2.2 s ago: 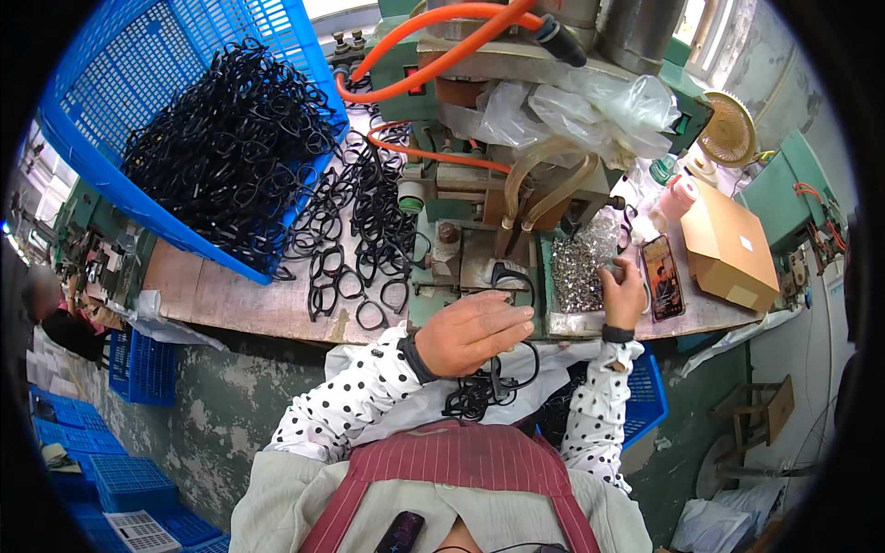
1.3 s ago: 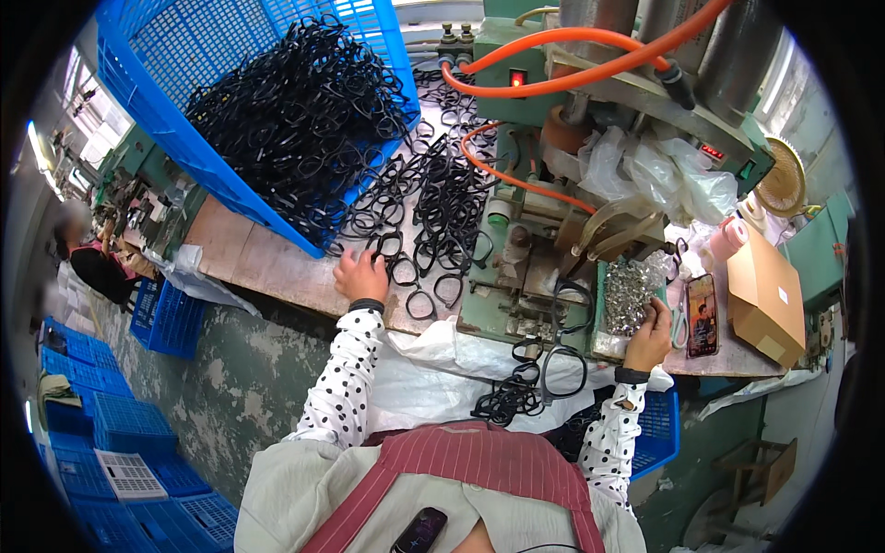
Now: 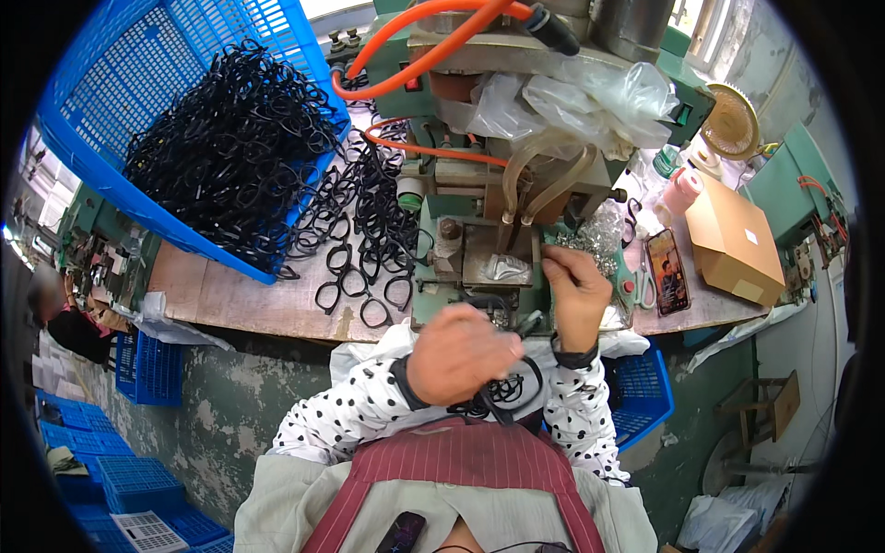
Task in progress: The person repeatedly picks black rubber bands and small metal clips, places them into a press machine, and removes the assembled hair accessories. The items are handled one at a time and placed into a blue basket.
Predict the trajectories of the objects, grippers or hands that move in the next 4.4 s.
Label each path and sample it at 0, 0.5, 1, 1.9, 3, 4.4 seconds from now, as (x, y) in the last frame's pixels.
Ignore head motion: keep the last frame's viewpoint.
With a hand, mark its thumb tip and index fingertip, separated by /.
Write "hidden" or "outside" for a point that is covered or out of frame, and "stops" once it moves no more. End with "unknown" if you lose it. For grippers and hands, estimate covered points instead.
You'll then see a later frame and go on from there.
black eyeglass frame: (498, 318) (422, 212) (517, 324) (521, 315) (521, 315) hidden
black eyeglass frame: hidden hidden hidden hidden (356, 258) (456, 259)
left hand: (500, 358)/(518, 340) (433, 239)/(441, 215) (502, 336)/(536, 322) (351, 243)/(349, 235) (349, 274)/(351, 265) (451, 275)/(458, 251)
right hand: (547, 263)/(549, 248) (510, 256)/(541, 232) (593, 272)/(604, 262) (599, 262)/(601, 262) (596, 265)/(597, 263) (511, 256)/(543, 228)

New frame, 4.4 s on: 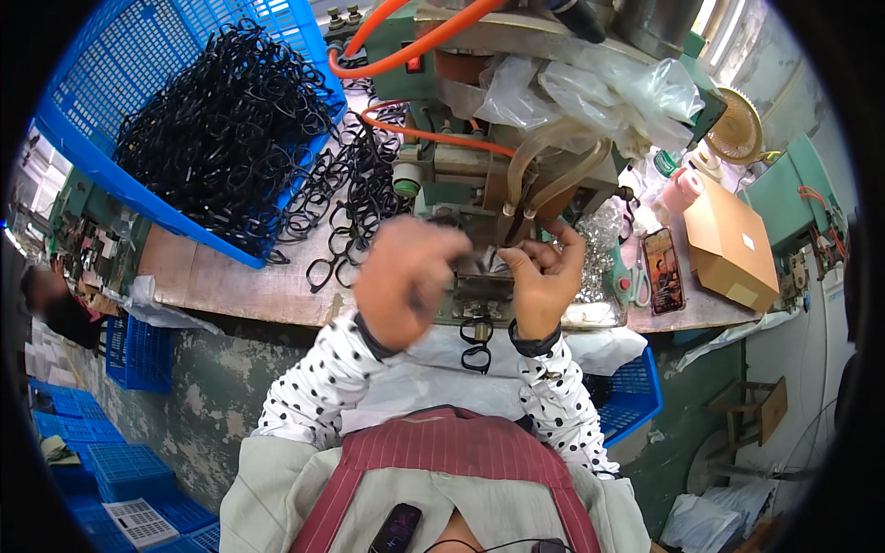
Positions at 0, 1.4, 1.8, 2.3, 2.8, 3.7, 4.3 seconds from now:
black eyeglass frame: (449, 249) (513, 320) (513, 320) (514, 332) (457, 383) stops
black eyeglass frame: hidden (351, 242) (356, 244) (485, 275) (395, 186) (515, 317) (493, 311)
left hand: (444, 268)/(453, 243) (352, 226)/(348, 228) (364, 232)/(359, 224) (499, 339)/(524, 322) (407, 205)/(421, 183) (500, 334)/(533, 321) (378, 249)/(381, 236)
right hand: (506, 248)/(540, 220) (603, 270)/(605, 265) (569, 263)/(568, 251) (510, 256)/(540, 225) (500, 251)/(537, 215) (591, 267)/(595, 271) (602, 268)/(604, 264)

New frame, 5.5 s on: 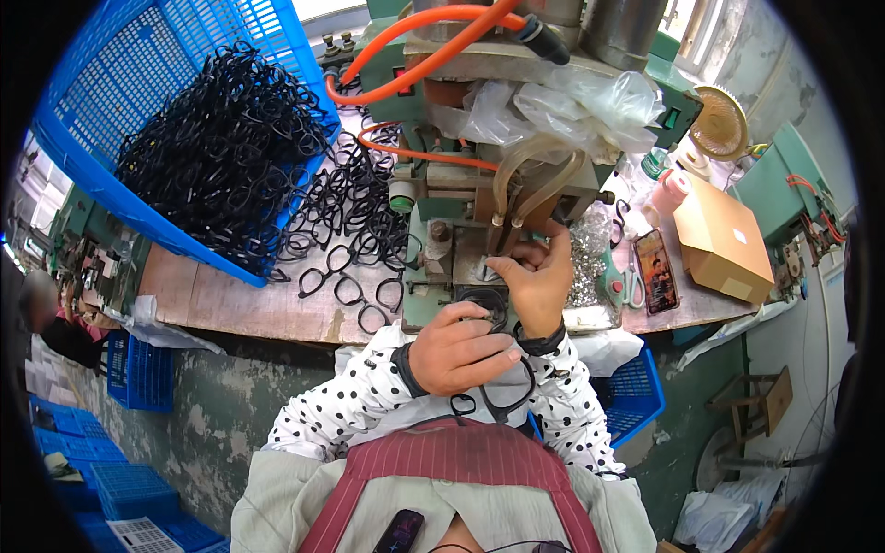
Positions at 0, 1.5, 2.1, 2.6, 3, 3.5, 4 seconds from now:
black eyeglass frame: (480, 307) (564, 287) (519, 347) (510, 370) (465, 403) stops
black eyeglass frame: hidden (378, 222) (476, 284) (499, 300) (509, 329) (529, 321) (529, 321)
left hand: (493, 357)/(514, 347) (381, 227)/(376, 227) (508, 343)/(520, 313) (499, 358)/(528, 344) (503, 356)/(530, 331) (434, 297)/(428, 280) (392, 282)/(373, 283)
right hand: (492, 258)/(528, 221) (601, 264)/(601, 253) (511, 278)/(540, 245) (509, 257)/(540, 226) (586, 285)/(594, 276) (603, 269)/(618, 248) (611, 271)/(615, 259)

